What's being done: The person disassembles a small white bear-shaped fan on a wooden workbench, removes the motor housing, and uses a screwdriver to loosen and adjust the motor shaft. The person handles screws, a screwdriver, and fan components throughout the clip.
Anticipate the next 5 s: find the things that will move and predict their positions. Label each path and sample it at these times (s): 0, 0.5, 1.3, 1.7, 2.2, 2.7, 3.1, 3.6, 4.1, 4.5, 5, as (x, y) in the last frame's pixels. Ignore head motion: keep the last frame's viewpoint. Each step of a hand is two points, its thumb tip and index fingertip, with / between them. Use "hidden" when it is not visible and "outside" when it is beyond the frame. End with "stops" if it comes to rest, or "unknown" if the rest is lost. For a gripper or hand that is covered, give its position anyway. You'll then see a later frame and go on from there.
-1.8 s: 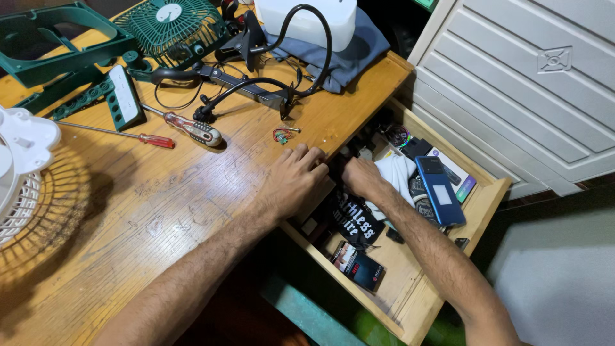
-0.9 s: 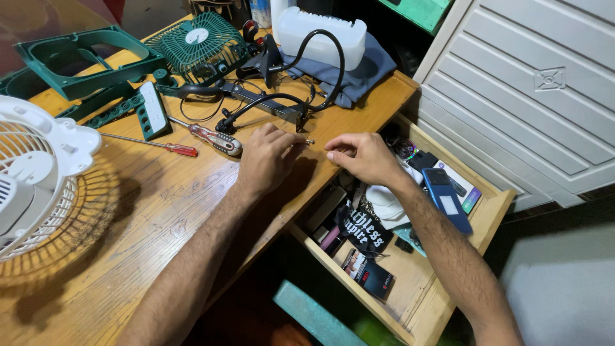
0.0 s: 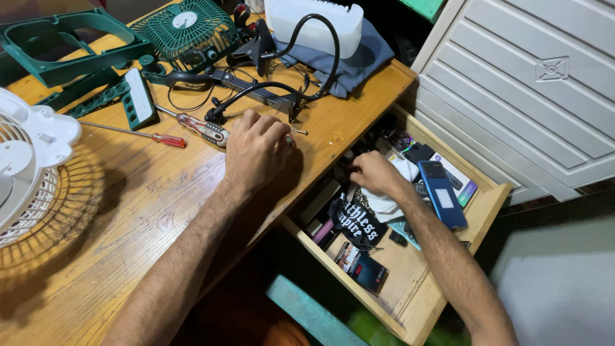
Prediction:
left hand: (285, 137)/(284, 132) (291, 143)/(291, 140) (302, 153)/(302, 149) (301, 157)/(301, 151) (276, 136)/(274, 132) (290, 148)/(286, 141) (320, 173)/(316, 166) (317, 173)/(315, 168) (316, 175)/(315, 169) (312, 164)/(308, 160) (281, 148)/(278, 140)
right hand: (352, 175)/(354, 170) (355, 181)/(357, 179) (358, 182)/(361, 179) (355, 169)/(364, 164) (310, 135)/(313, 131) (315, 135)/(317, 131) (359, 168)/(360, 163) (358, 178)/(361, 175) (359, 180)/(359, 177) (363, 173)/(372, 171) (318, 143)/(322, 142)

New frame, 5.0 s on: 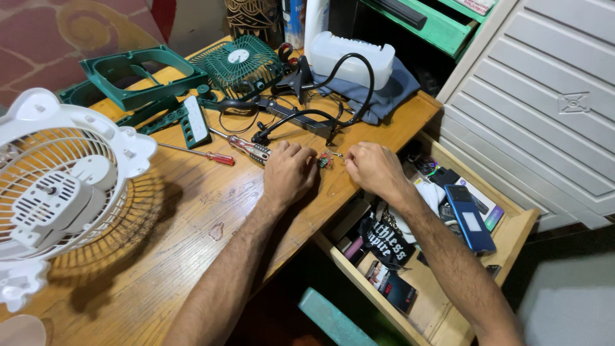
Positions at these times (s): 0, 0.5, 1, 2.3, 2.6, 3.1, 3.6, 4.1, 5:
wooden desk drawer: (428, 250) (428, 250) (428, 250) (413, 215) (415, 213) (415, 214) (402, 213) (386, 188) (393, 168)
blue smartphone: (469, 219) (469, 219) (461, 212) (464, 193) (464, 193) (464, 193) (464, 193) (464, 193) hidden
left hand: (314, 163)/(312, 156) (314, 161)/(312, 160) (378, 212)/(377, 205) (463, 314)/(464, 290) (456, 304)/(457, 281) (450, 298)/(447, 275) (424, 293)/(426, 268) (373, 254)/(382, 230) (353, 227)/(367, 209)
right hand: (347, 160)/(350, 159) (342, 161)/(346, 160) (459, 205)/(466, 186) (477, 230)/(473, 225) (473, 225)/(470, 219) (466, 219)/(465, 210) (445, 212)/(444, 206) (401, 185)/(407, 179) (388, 166)/(390, 165)

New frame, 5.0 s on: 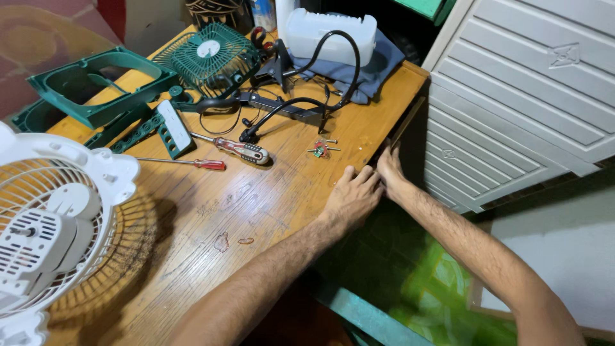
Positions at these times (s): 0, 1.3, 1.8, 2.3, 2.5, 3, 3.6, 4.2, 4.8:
wooden desk drawer: (394, 142) (383, 167) (383, 167) (383, 167) (383, 167) (383, 167) hidden hidden hidden
small green circuit board with red wires: (319, 150) (316, 151) (314, 147) (316, 148) (314, 150) (188, 214) outside outside outside
bunch of small metal screws: (332, 145) (325, 140) (322, 144) (323, 145) (321, 145) (198, 194) outside outside outside
left hand: (363, 208)/(374, 187) (319, 159)/(311, 151) (313, 149)/(307, 143) (315, 151)/(310, 144) (314, 150)/(310, 144) (182, 216)/(185, 206) outside outside outside
right hand: (387, 140)/(388, 140) (331, 144)/(331, 138) (325, 144)/(325, 137) (325, 145)/(321, 140) (323, 141)/(319, 133) (198, 193)/(193, 187) outside outside outside

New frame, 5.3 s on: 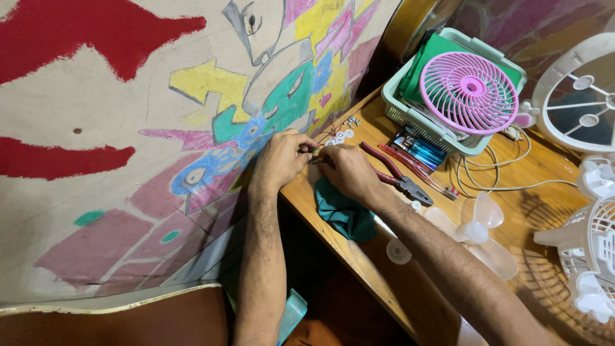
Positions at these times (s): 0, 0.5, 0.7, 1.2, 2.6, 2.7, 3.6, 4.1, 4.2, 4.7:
bunch of small metal screws: (318, 160) (329, 168) stops
white bear-shaped fan grille with motor: (591, 245) (591, 245) (591, 245) (591, 245) (596, 276) (592, 276) stops
left hand: (308, 155)/(313, 144) (307, 153)/(314, 139) (321, 145)/(323, 133) (423, 159)/(422, 148) (614, 318)/outside (613, 315)/outside outside (572, 299)/outside (571, 296)/outside (569, 281)/(593, 258)
right hand: (324, 166)/(322, 157) (333, 156)/(331, 146) (352, 151)/(343, 144) (451, 166)/(443, 162) outside outside outside outside (607, 314)/outside (600, 310)/outside

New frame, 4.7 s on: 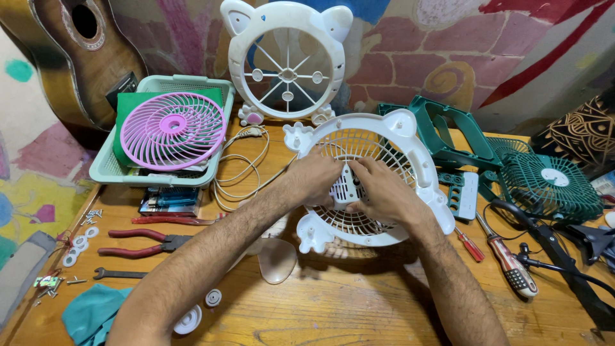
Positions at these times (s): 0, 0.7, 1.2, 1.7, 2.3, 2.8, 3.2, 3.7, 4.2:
thin red-handled screwdriver: (467, 243) (467, 243) (467, 243) (467, 243) (467, 243) (467, 243) (467, 243) (462, 230) (525, 187)
left hand: (327, 207)/(329, 178) (333, 174)/(343, 161) (313, 159)/(300, 113) (298, 163)/(299, 132) (298, 159)/(300, 130) (300, 150)/(304, 130) (314, 153)/(309, 127) (361, 186)/(362, 166) (363, 183)/(369, 155)
right hand: (349, 213)/(352, 161) (351, 213)/(345, 160) (352, 214)/(333, 161) (349, 214)/(334, 168) (350, 215)/(329, 170) (385, 204)/(378, 167) (476, 222)/(477, 218) (467, 234)/(472, 236) (550, 217)/(558, 219)

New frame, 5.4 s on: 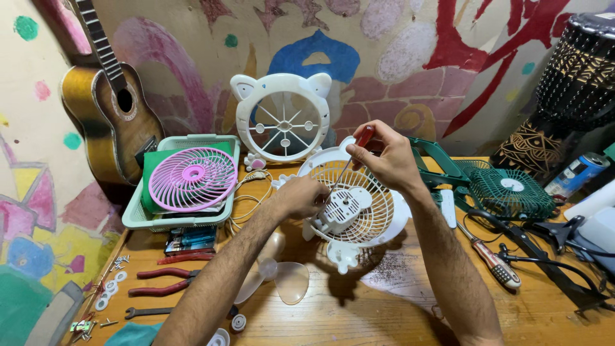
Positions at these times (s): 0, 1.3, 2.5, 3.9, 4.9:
thin red-handled screwdriver: (350, 161) (313, 160) (322, 155) (315, 158) (307, 166)
left hand: (320, 206)/(322, 204) (319, 206)/(313, 198) (321, 200)/(318, 201) (317, 202)/(317, 203) (320, 208)/(309, 207)
right hand: (349, 149)/(355, 139) (303, 145)/(311, 124) (314, 148)/(316, 120) (302, 159)/(310, 127) (296, 152)/(296, 136)

